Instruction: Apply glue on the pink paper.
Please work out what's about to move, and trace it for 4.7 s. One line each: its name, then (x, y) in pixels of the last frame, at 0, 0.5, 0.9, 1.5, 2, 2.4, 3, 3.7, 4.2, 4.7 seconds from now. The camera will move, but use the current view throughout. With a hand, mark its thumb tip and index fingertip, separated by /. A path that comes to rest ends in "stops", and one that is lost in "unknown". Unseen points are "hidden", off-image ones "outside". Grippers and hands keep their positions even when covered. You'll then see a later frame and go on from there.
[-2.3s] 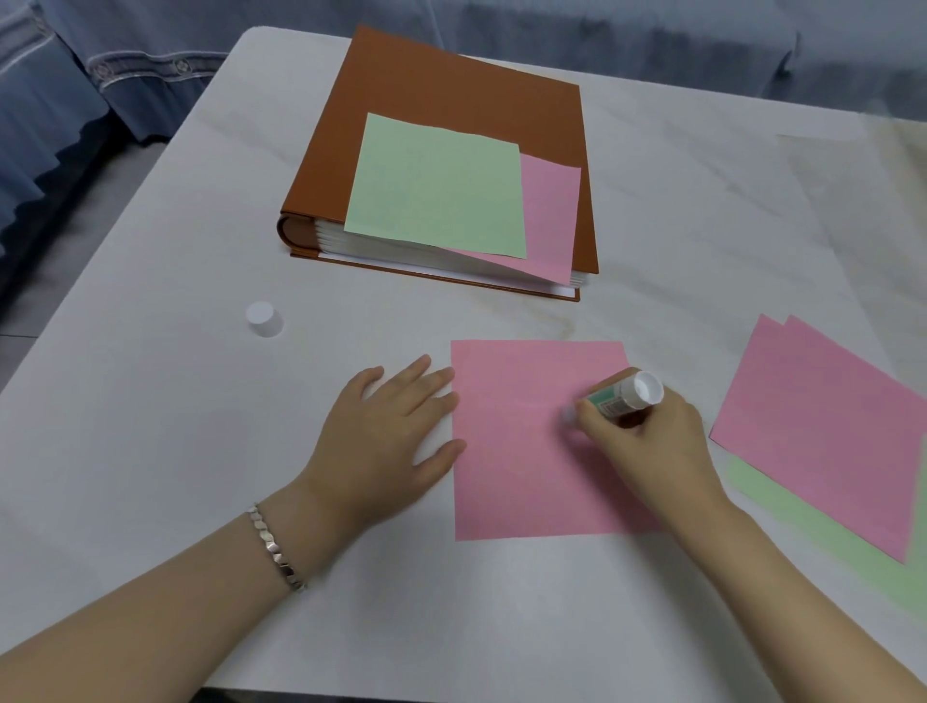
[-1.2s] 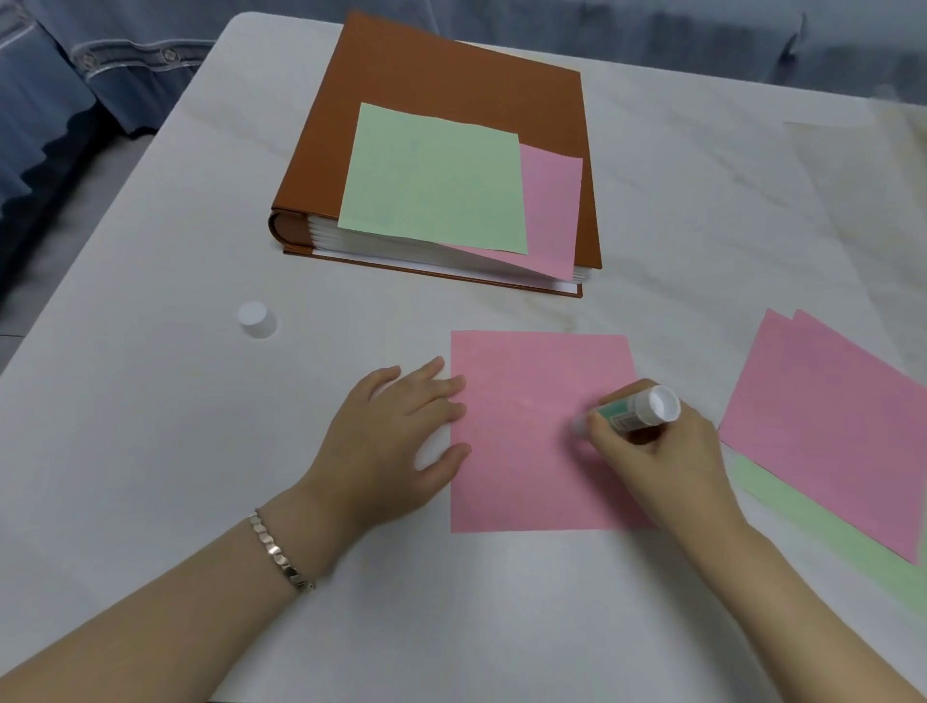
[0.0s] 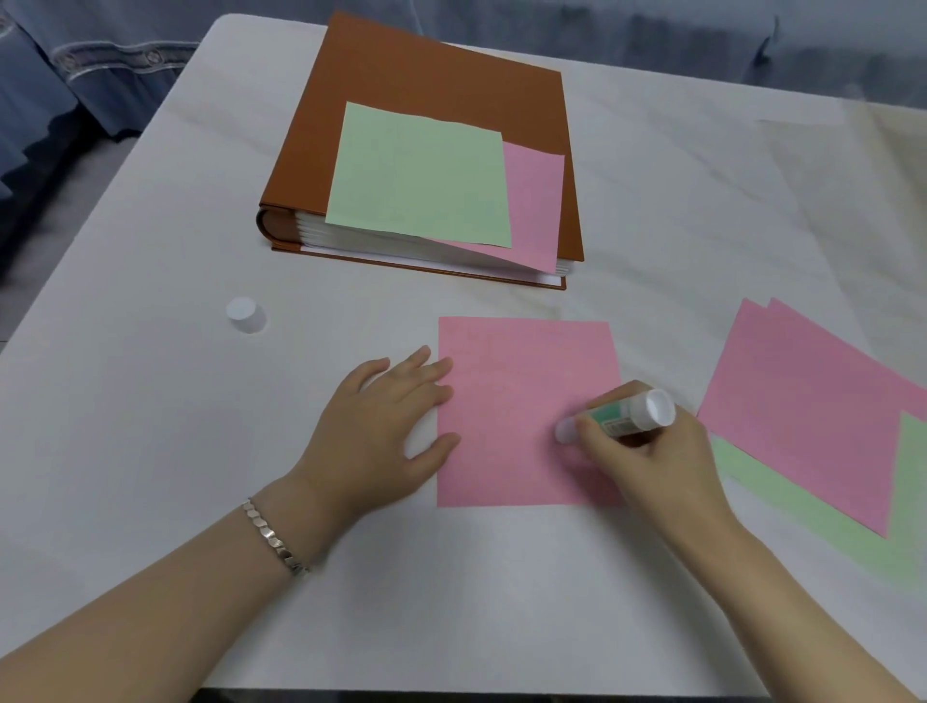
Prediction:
white and green glue stick: (617, 417) (614, 429) (587, 444) (643, 433) (568, 438) (658, 434) (596, 454) (717, 458) (687, 434) (651, 435)
pink square paper: (529, 410) (529, 410) (529, 410) (529, 410) (523, 396) (524, 395) (524, 395) (551, 416) (553, 413) (566, 394)
left hand: (454, 433)/(444, 403) (454, 433)/(445, 401) (452, 429)/(443, 398) (449, 423)/(442, 394) (445, 414)/(437, 386) (447, 414)/(440, 385) (446, 415)/(441, 384) (468, 354)/(480, 348) (496, 456)/(461, 429) (484, 455)/(472, 418)
right hand: (567, 422)/(578, 427) (570, 438)/(583, 445) (543, 450)/(552, 453) (599, 445)/(607, 448) (528, 449)/(544, 452) (609, 444)/(622, 446) (556, 465)/(570, 466) (668, 453)/(681, 451) (641, 426)/(656, 419) (612, 423)/(601, 430)

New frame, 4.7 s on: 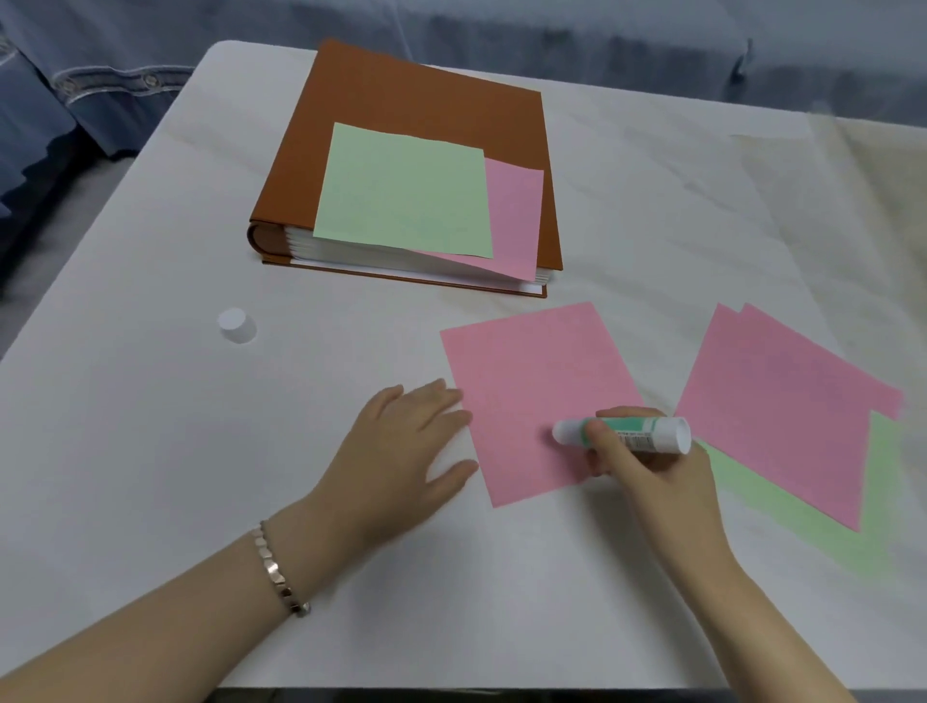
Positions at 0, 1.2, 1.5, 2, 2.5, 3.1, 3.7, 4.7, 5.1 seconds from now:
white and green glue stick: (623, 433) (521, 446) (569, 427) (528, 419) (606, 416) (548, 435) (569, 447) (660, 442) (613, 434)
pink square paper: (545, 397) (553, 383) (553, 383) (553, 383) (553, 383) (553, 383) (553, 383) (553, 383) (492, 398)
left hand: (467, 457)/(457, 423) (484, 470)/(470, 391) (475, 445)/(470, 391) (480, 449)/(478, 391) (482, 448)/(477, 392) (482, 448)/(477, 393) (481, 448)/(479, 392) (482, 449)/(478, 395) (392, 435)/(421, 369)
right hand: (586, 423)/(576, 430) (486, 454)/(491, 455) (525, 435)/(531, 441) (493, 423)/(506, 430) (565, 417)/(570, 425) (511, 440)/(520, 446) (523, 451)/(534, 454) (618, 446)/(625, 449) (566, 432)/(573, 431)

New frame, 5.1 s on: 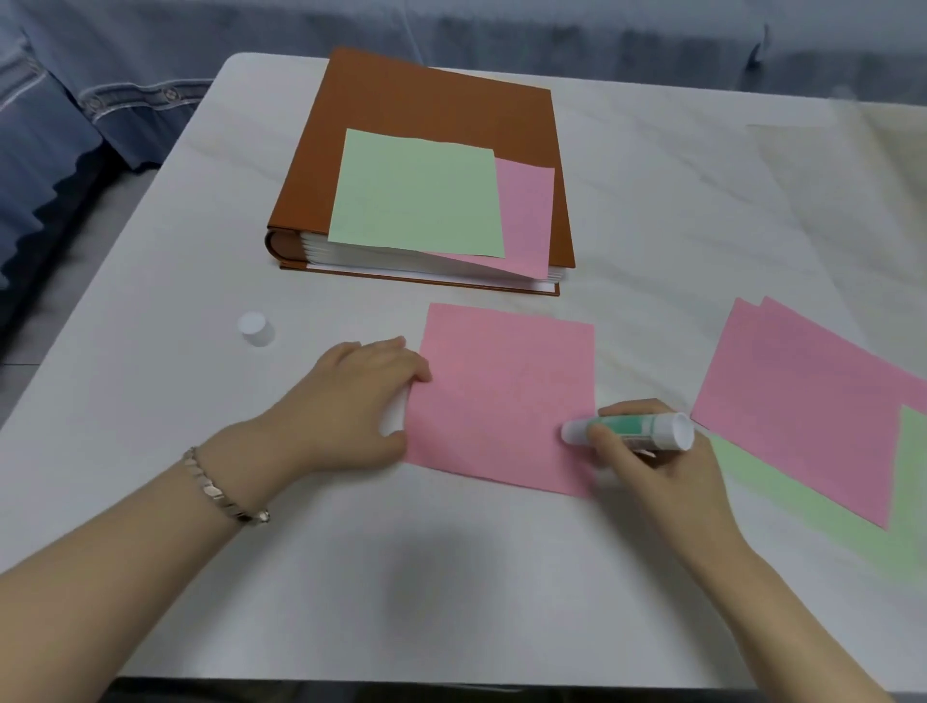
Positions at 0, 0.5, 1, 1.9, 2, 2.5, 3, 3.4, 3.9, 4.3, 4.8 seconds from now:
white and green glue stick: (629, 431) (604, 419) (533, 404) (544, 416) (558, 418) (579, 430) (615, 436) (628, 398) (580, 424) (605, 408) (636, 315)
pink square paper: (505, 396) (489, 387) (478, 374) (478, 374) (478, 374) (478, 374) (478, 374) (484, 380) (480, 382) (483, 383) (501, 302)
left hand: (408, 434)/(435, 369) (438, 422)/(429, 429) (471, 479)/(481, 440) (463, 483)/(480, 443) (464, 484)/(479, 446) (465, 483)/(480, 445) (464, 484)/(481, 448) (475, 459)/(489, 452) (384, 377)/(370, 345) (408, 354)/(429, 367) (406, 282)/(430, 260)
right hand: (580, 429)/(588, 428) (562, 413)/(573, 412) (499, 407)/(510, 414) (508, 423)/(524, 431) (521, 423)/(536, 433) (536, 434)/(546, 439) (573, 442)/(581, 446) (597, 407)/(581, 373) (562, 455)/(539, 419) (597, 449)/(556, 398) (573, 323)/(607, 292)

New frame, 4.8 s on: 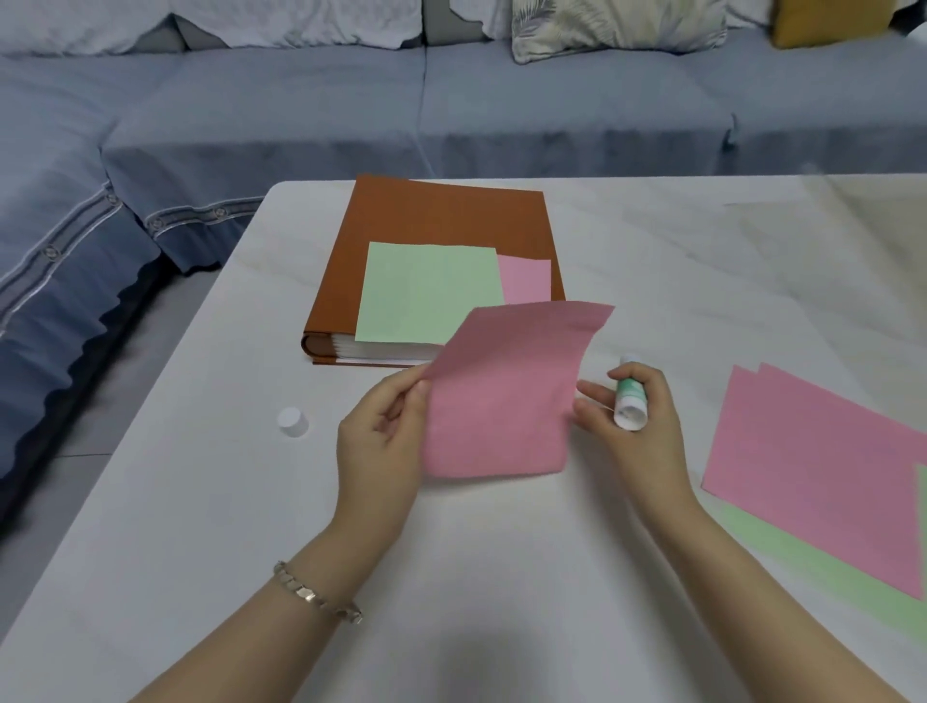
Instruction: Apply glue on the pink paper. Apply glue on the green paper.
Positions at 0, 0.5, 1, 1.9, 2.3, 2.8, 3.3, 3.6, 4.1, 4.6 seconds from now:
white and green glue stick: (630, 394) (742, 352) (708, 344) (682, 454) (661, 444) (634, 439) (527, 454) (511, 451) (506, 425) (541, 456)
pink square paper: (507, 388) (618, 328) (610, 339) stops
light green square paper: (429, 291) (429, 291) (433, 291) (565, 496) (558, 524) (571, 534) (558, 532) stops
left hand: (422, 380)/(441, 363) (463, 320)/(458, 282) (391, 348)/(407, 352) (508, 533)/(512, 503) (491, 526)/(498, 488) (512, 560)/(518, 514) (509, 560)/(502, 514) (508, 561)/(504, 520) (506, 561)/(504, 521) (506, 560)/(510, 526)
right hand: (575, 403)/(601, 375) (689, 343)/(726, 322) (658, 349)/(675, 330) (630, 481)/(647, 442) (618, 477)/(629, 445) (602, 433)/(597, 421) (499, 461)/(510, 457) (493, 468)/(497, 463) (483, 440)/(494, 442) (512, 458)/(527, 470)

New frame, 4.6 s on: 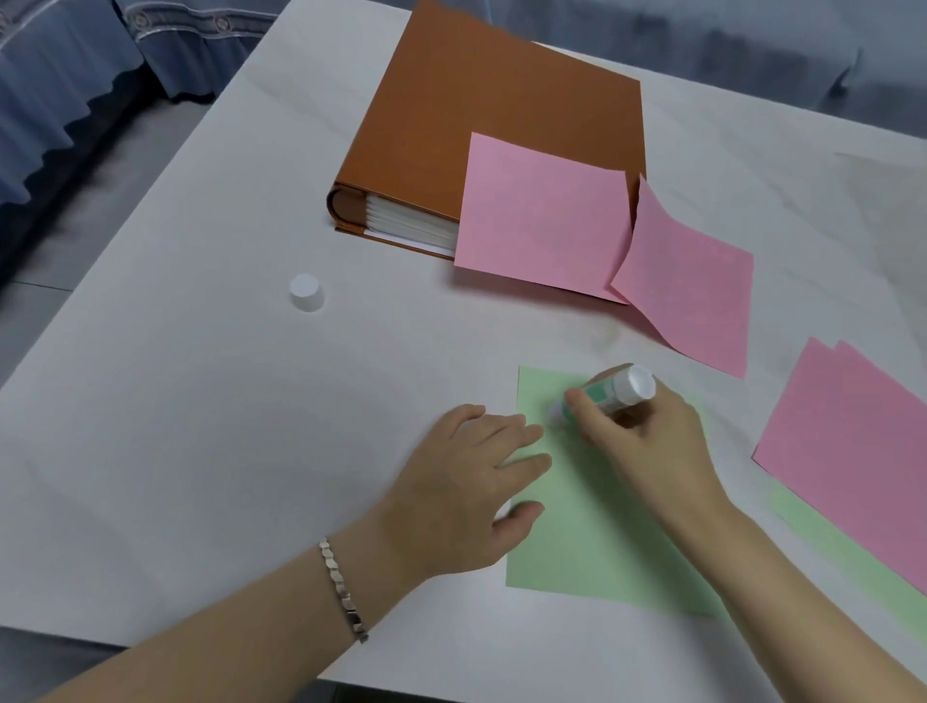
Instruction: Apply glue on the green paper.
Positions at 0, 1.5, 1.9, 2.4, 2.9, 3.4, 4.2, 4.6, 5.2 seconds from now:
white and green glue stick: (604, 394) (597, 363) (636, 359) (614, 355) (687, 366) (604, 367) (673, 377) (616, 379) (613, 386)
left hand: (534, 496)/(541, 461) (527, 495)/(540, 459) (564, 485)/(553, 445) (553, 485)/(549, 445) stops
right hand: (569, 389)/(580, 406) (565, 356)/(578, 370) (606, 341)/(609, 371) (584, 344)/(600, 366) (659, 349)/(657, 370) (573, 368)/(587, 379) (633, 378)/(643, 395) (576, 376)/(589, 383) (578, 400)/(591, 394)

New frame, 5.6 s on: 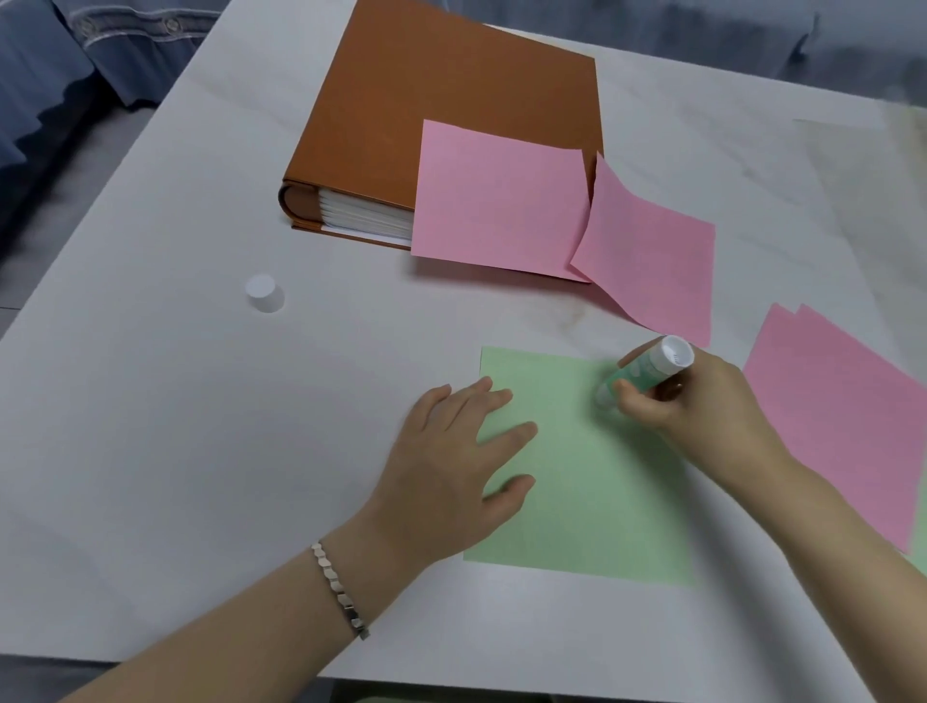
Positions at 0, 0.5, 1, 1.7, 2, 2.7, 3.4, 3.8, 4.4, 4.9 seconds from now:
white and green glue stick: (645, 371) (592, 377) (726, 382) (640, 379) (658, 384) (642, 368) (693, 355) (678, 362) (650, 347) (698, 397)
left hand: (522, 470)/(522, 432) (519, 471)/(519, 433) (510, 461)/(513, 431) (567, 476)/(555, 427) (564, 478)/(561, 438) (563, 473)/(562, 435) (564, 477)/(563, 437) (564, 476)/(565, 436) (562, 477)/(564, 434) (552, 471)/(565, 425)
right hand: (613, 385)/(619, 379) (564, 399)/(571, 390) (690, 380)/(693, 378) (616, 374)/(621, 387) (624, 390)/(634, 394) (613, 373)/(621, 369) (665, 361)/(666, 355) (649, 369)/(656, 364) (627, 351)/(630, 360) (667, 394)/(670, 392)

